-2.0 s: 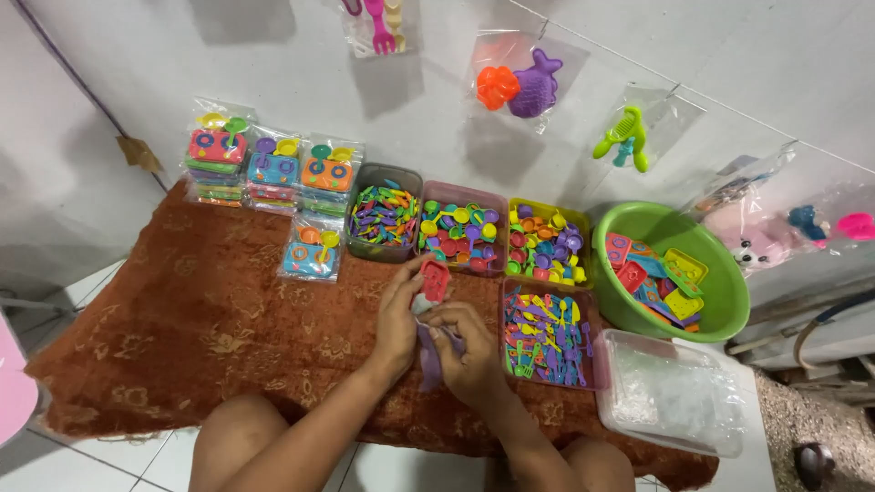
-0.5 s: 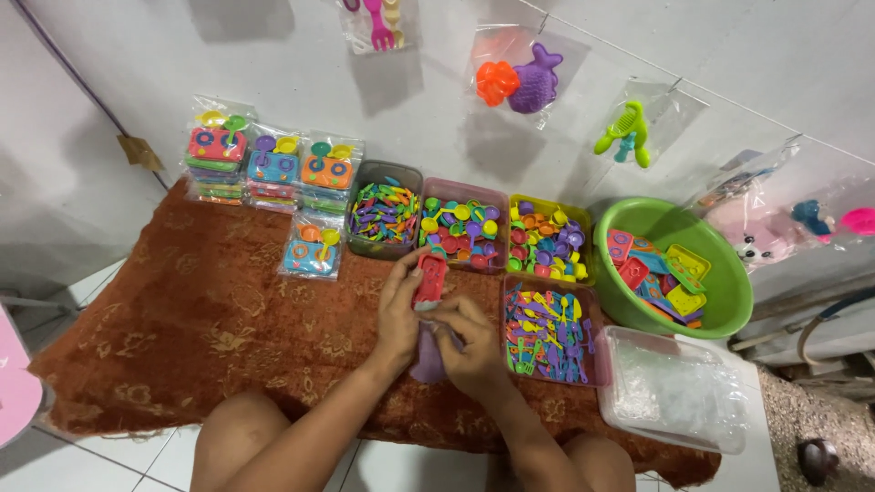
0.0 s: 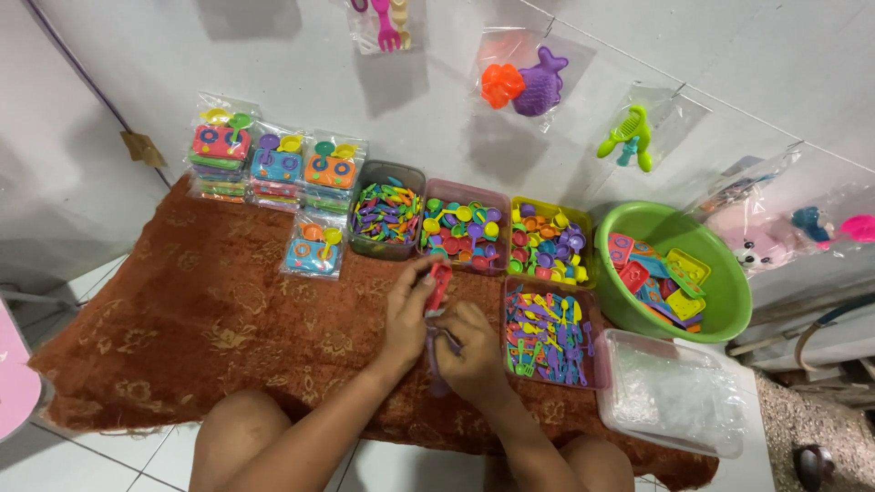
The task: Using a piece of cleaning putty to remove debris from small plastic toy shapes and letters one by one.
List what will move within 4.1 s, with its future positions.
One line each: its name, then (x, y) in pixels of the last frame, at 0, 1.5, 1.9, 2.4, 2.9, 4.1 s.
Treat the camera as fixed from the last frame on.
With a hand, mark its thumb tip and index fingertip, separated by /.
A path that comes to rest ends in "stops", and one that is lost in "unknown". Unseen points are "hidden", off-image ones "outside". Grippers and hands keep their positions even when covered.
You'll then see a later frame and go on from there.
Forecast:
red toy stove: (439, 287) (436, 295) (430, 298) (426, 297) (428, 295) (437, 306)
purple and white cleaning cloth: (437, 355) (424, 368) (429, 344) (421, 352) (435, 347) (428, 355)
left hand: (431, 283)/(442, 258) (437, 278)/(446, 258) (427, 269)/(446, 264) (413, 260)/(442, 266) (413, 255)/(440, 263) (429, 274)/(461, 282)
right hand: (440, 335)/(429, 324) (428, 336)/(429, 326) (438, 320)/(435, 313) (434, 320)/(432, 313) (447, 314)/(446, 310) (438, 313)/(434, 307)

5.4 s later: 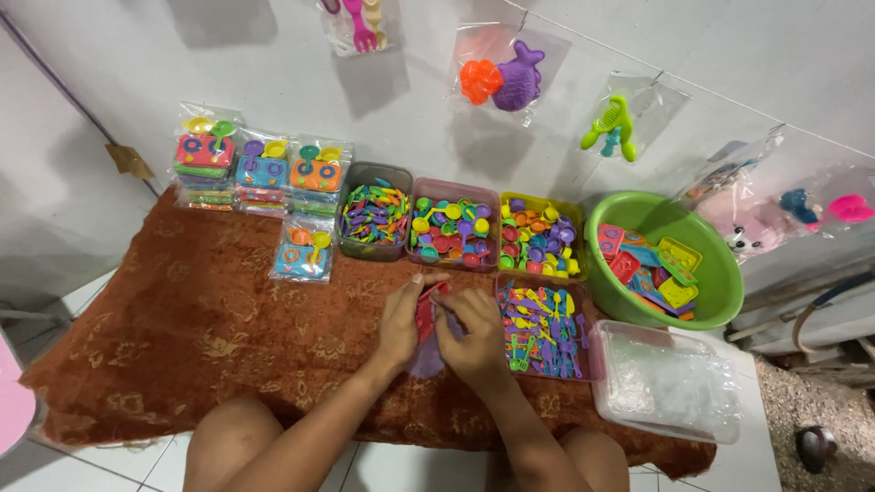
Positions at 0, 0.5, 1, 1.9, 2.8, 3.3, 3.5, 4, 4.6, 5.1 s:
red toy stove: (428, 307) (429, 305) (426, 302) (422, 297) (429, 279) (430, 282) (426, 285) (429, 282) (415, 288) (422, 295)
purple and white cleaning cloth: (428, 350) (427, 348) (422, 348) (419, 353) (419, 371) (426, 354) (414, 353) (415, 361) (426, 347) (421, 338)
left hand: (417, 278)/(449, 275) (417, 276)/(448, 274) (410, 273)/(445, 272) (407, 265)/(441, 266) (431, 273)/(438, 245) (413, 267)/(435, 249) (407, 266)/(432, 251) (428, 278)/(444, 249) (409, 275)/(429, 257) (431, 274)/(440, 261)
right hand: (436, 308)/(431, 299) (428, 318)/(422, 306) (429, 321)/(419, 313) (427, 331)/(417, 322) (430, 328)/(431, 323) (427, 332)/(416, 324) (428, 324)/(423, 317) (426, 334)/(418, 318) (440, 330)/(430, 313) (433, 318)/(423, 308)

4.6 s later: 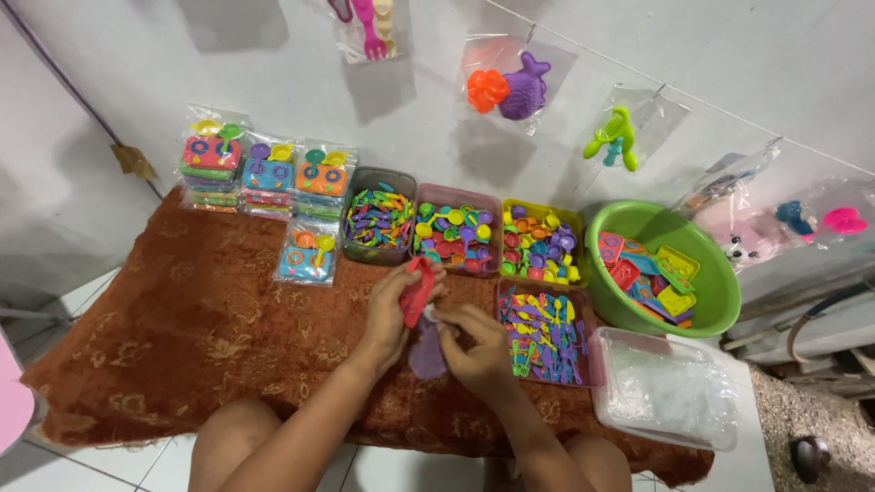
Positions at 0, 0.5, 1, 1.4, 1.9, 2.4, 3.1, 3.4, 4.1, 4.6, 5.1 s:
red toy stove: (417, 291) (423, 298) (418, 291) (420, 295) (422, 301) (417, 298) (423, 302) (423, 315) (431, 315) (433, 338) (421, 395)
purple and white cleaning cloth: (428, 348) (423, 340) (423, 333) (432, 346) (436, 325) (434, 335) (433, 329) (435, 335) (438, 350) (450, 365) (426, 438)
left hand: (412, 278)/(431, 261) (434, 277)/(442, 265) (413, 269)/(426, 244) (415, 271)/(431, 252) (426, 272)/(444, 267) (413, 267)/(438, 268) (415, 261)/(444, 276) (420, 263)/(443, 288) (420, 288)/(438, 279) (423, 323)/(444, 295) (412, 393)/(430, 364)
right hand: (442, 332)/(432, 315) (435, 320)/(426, 310) (417, 332)/(421, 300) (437, 319)/(427, 307) (436, 317)/(427, 307) (453, 305)/(444, 294) (439, 315)/(432, 302) (447, 309)/(437, 295) (452, 320)/(445, 313) (464, 318)/(460, 312) (439, 394)/(425, 378)

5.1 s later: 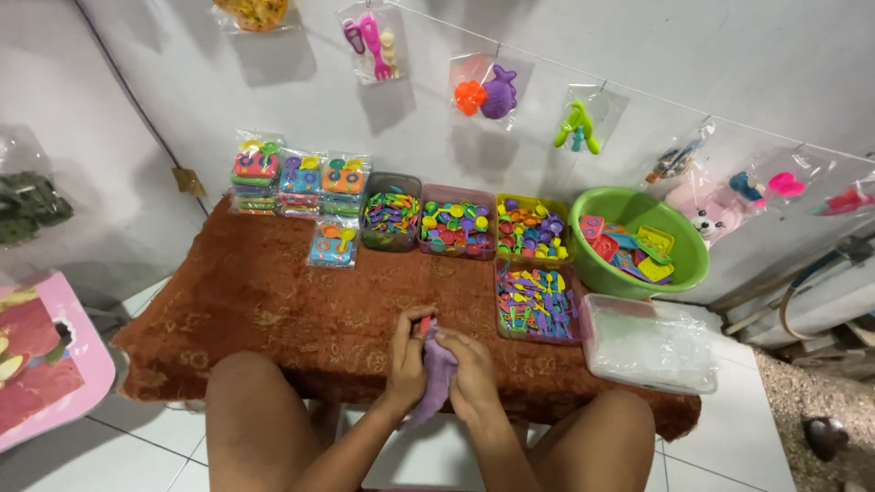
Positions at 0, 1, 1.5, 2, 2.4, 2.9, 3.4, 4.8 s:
red toy stove: (425, 327) (447, 301) (439, 297) (430, 293) stops
purple and white cleaning cloth: (435, 376) (463, 368) (528, 367) (469, 326) (438, 302) (423, 290) (427, 285) (432, 283)
left hand: (420, 335)/(434, 312) (446, 312)/(444, 295) (466, 317)/(447, 287) (474, 282)/(476, 279) (400, 264)/(441, 272) (392, 266)/(415, 262) (394, 257)/(422, 259) (400, 268)/(421, 259)
right hand: (443, 340)/(432, 330) (493, 352)/(485, 339) (544, 352)/(537, 341) (507, 301)/(502, 288) (507, 240)/(504, 235) (543, 261)/(550, 252) (540, 254)/(545, 251) (453, 296)/(447, 287)

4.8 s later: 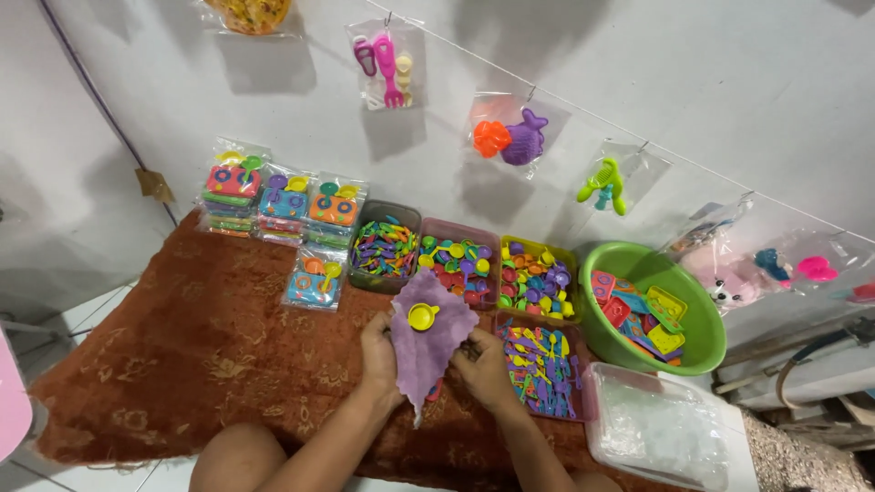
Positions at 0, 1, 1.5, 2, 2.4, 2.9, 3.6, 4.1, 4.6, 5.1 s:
purple and white cleaning cloth: (428, 338) (448, 346) (452, 340) (455, 339) (448, 337) (458, 335) (457, 333) (448, 341) (445, 337) (456, 328)
left hand: (394, 318)/(418, 309) (439, 329)/(450, 309) (431, 319)/(435, 306) (433, 318)/(438, 304) (430, 313)/(442, 314) (433, 309)/(439, 311) (436, 307)/(442, 312) (448, 314)/(449, 316) (429, 311)/(431, 317) (438, 317)/(429, 306)
right hand: (450, 354)/(444, 342) (449, 343)/(453, 329) (439, 350)/(446, 319) (453, 351)/(457, 325) (462, 332)/(460, 319) (457, 335)/(463, 314) (463, 338)/(469, 313) (449, 335)/(456, 324) (468, 354)/(468, 311) (471, 330)/(480, 307)

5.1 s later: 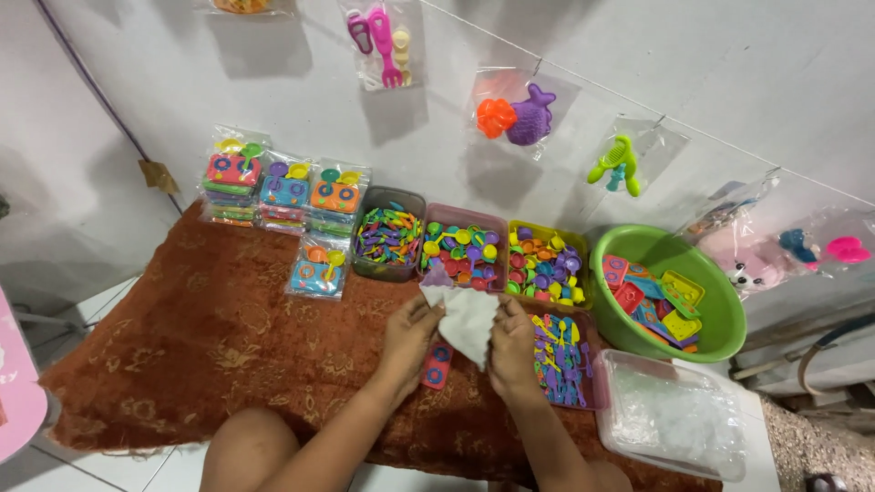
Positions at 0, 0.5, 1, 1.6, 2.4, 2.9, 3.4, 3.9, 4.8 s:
purple and white cleaning cloth: (463, 318) (447, 328) (447, 330) (442, 320) (447, 320) (437, 315) (430, 309) (452, 324) (463, 341)
left hand: (444, 307)/(436, 296) (454, 307)/(451, 303) (458, 312)/(454, 301) (429, 292)/(441, 298) (441, 310)/(453, 311) (426, 299)/(441, 325) (413, 288)/(437, 304) (439, 305)/(449, 289) (449, 309)/(463, 312)
right hand: (479, 321)/(489, 297) (467, 326)/(464, 313) (464, 328)/(465, 318) (461, 313)/(471, 302) (450, 329)/(443, 331) (432, 336)/(435, 314) (423, 348)/(420, 315) (472, 315)/(457, 299) (482, 326)/(469, 308)

